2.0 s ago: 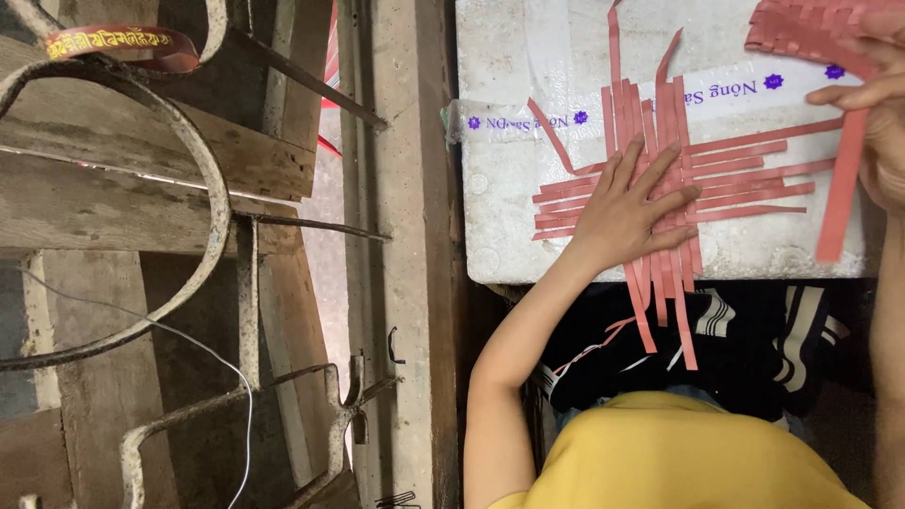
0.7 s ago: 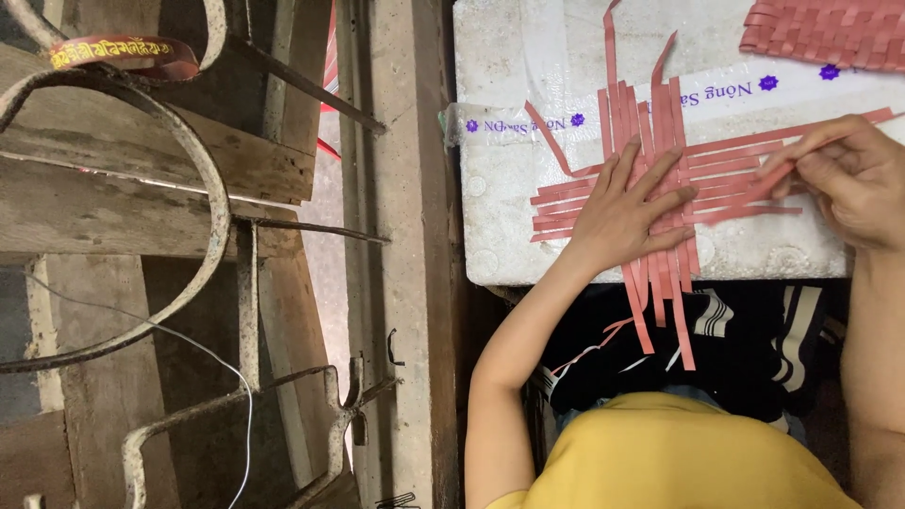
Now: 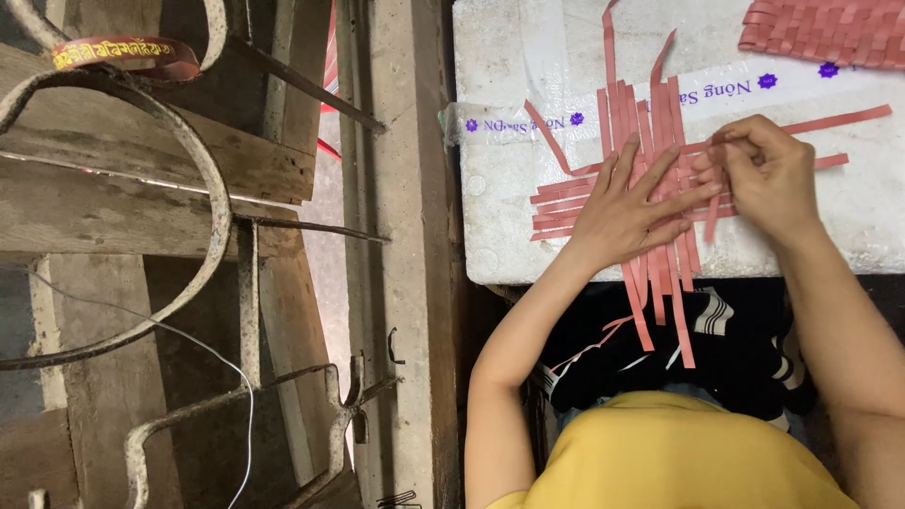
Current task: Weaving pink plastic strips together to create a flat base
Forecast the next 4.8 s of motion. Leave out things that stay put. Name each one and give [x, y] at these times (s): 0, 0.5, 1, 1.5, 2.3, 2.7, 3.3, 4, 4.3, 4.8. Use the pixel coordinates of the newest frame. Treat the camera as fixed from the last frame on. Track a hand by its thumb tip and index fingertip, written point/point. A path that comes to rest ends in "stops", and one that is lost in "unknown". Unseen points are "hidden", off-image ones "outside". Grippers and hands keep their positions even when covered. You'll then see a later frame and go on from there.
single pink plastic strip: [717, 177] [681, 117] [680, 71] [660, 79] [659, 86] [711, 56] [681, 64] [685, 80] [684, 117] [681, 136]
left hand: [691, 229]/[708, 187] [691, 230]/[706, 187] [691, 229]/[696, 174] [692, 229]/[692, 167] [690, 227]/[679, 158] stops
right hand: [725, 150]/[714, 141] [694, 132]/[684, 132] [708, 75]/[696, 71] [677, 81]/[669, 77] [673, 90]/[670, 92] [728, 64]/[719, 55] [703, 63]/[684, 56] [709, 79]/[692, 73] [707, 112]/[690, 106] [686, 129]/[691, 118]

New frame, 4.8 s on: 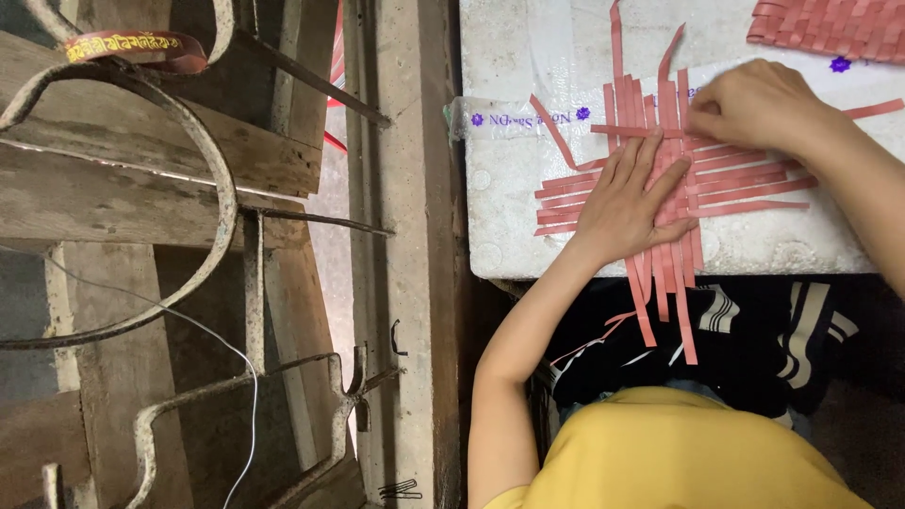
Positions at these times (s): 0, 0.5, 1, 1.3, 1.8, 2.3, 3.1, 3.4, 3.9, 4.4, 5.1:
right hand: [695, 126]/[700, 115] [643, 112]/[645, 107] [660, 82]/[672, 90] [657, 86]/[675, 84] [677, 79]/[684, 78] [684, 90]/[668, 69] [643, 111]/[648, 117] [646, 103]/[652, 104] [648, 99]/[647, 96] [642, 94]/[649, 91] [650, 84]/[651, 95]

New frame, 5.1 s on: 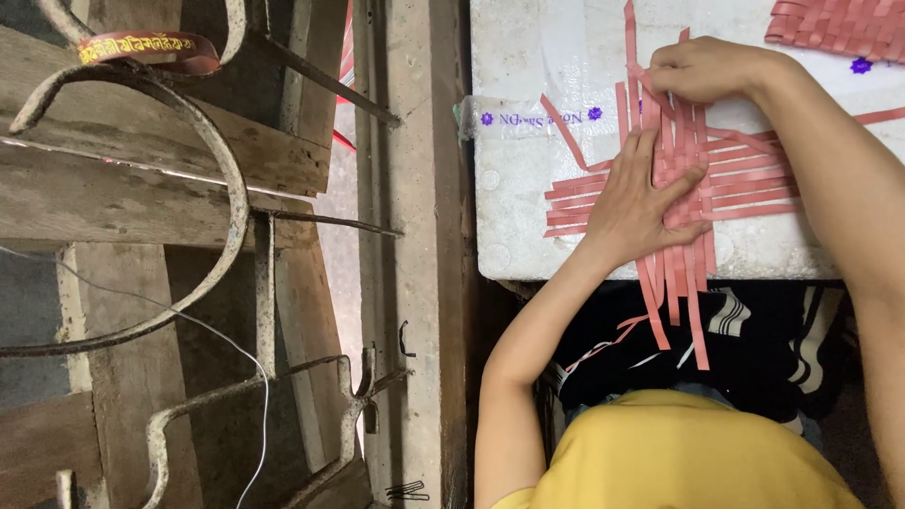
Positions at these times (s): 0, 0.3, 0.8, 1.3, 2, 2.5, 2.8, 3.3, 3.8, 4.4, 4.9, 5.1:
single pink plastic strip: [701, 131] [702, 131] [702, 133] [700, 127] [681, 120] [691, 124] [689, 118] [683, 115] [683, 128] stops
left hand: [708, 228]/[703, 163] [708, 228]/[701, 164] [706, 229]/[700, 163] [706, 229]/[699, 164] [706, 227]/[695, 166] [708, 227]/[699, 161] [706, 228]/[698, 161] [704, 227]/[696, 162] [705, 226]/[696, 160] [706, 228]/[650, 157] [705, 230]/[634, 133] [705, 226]/[632, 140]
right hand: [661, 81]/[661, 92] [673, 83]/[674, 100] [667, 86]/[661, 96] [658, 70]/[642, 81] [631, 104]/[640, 96] [643, 86]/[636, 70] [649, 86]/[631, 63] [648, 64]/[637, 33] [647, 106]/[607, 91] [684, 152]/[675, 128] [689, 164]/[677, 135] [740, 124]/[723, 110]

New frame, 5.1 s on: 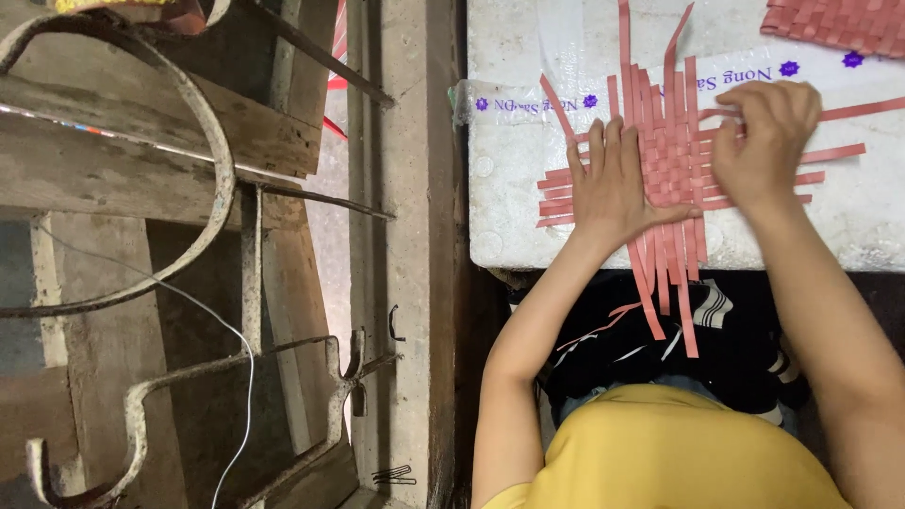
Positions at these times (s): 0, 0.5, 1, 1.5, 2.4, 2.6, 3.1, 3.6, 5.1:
left hand: [699, 216]/[628, 129] [702, 215]/[635, 127] [705, 210]/[630, 134] [704, 211]/[627, 134] [683, 221]/[614, 134] [683, 222]/[614, 132] [684, 219]/[614, 140] [686, 224]/[639, 129] [698, 201]/[655, 123]
right hand: [737, 113]/[720, 99] [720, 113]/[709, 111] [712, 111]/[713, 118] [721, 120]/[716, 129] [662, 158]/[668, 127] [661, 161]/[666, 127] [659, 160]/[664, 128] [660, 161]/[668, 128] [705, 123]/[692, 121]

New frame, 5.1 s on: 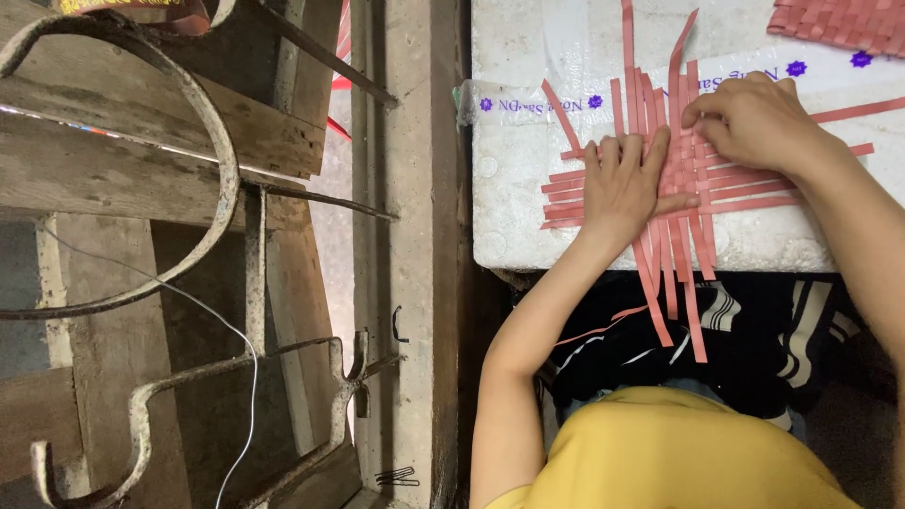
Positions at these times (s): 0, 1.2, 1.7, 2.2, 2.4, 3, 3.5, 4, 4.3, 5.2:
left hand: [700, 203]/[657, 125] [699, 210]/[658, 126] [690, 213]/[693, 140] [692, 205]/[700, 146] [692, 203]/[697, 143] [695, 195]/[695, 139] [693, 196]/[690, 141] [691, 196]/[689, 146] [694, 197]/[693, 144] [693, 202]/[698, 152]
right hand: [707, 125]/[694, 124] [707, 240]/[696, 125] [694, 236]/[698, 122] [705, 226]/[716, 178] [703, 226]/[708, 177] [714, 115]/[715, 120] [718, 129]/[713, 127] [699, 144]/[698, 128] [719, 163]/[695, 129] unknown

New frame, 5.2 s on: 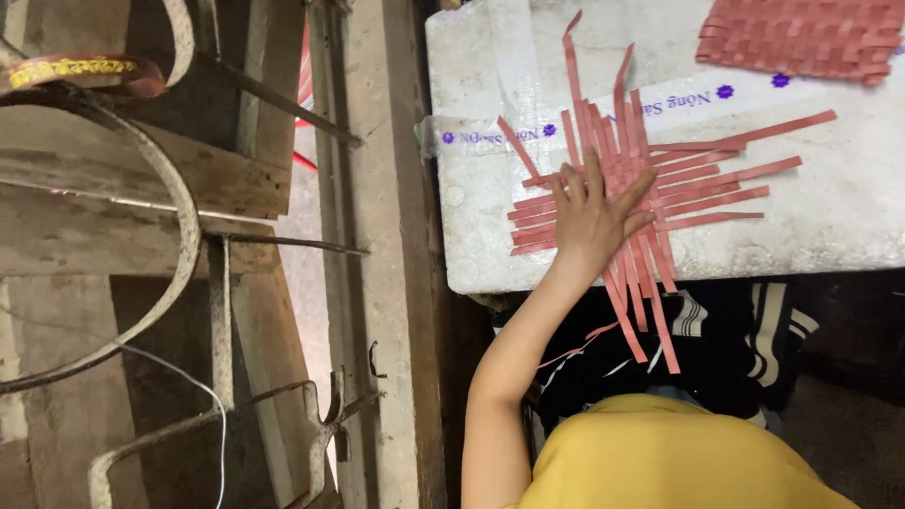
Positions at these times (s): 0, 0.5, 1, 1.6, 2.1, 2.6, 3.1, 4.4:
left hand: [655, 214]/[652, 168] [657, 207]/[644, 179] [653, 211]/[639, 185] [655, 213]/[650, 163] [653, 213]/[648, 161] [651, 212]/[646, 162] [652, 215]/[647, 164] [661, 213]/[654, 166]

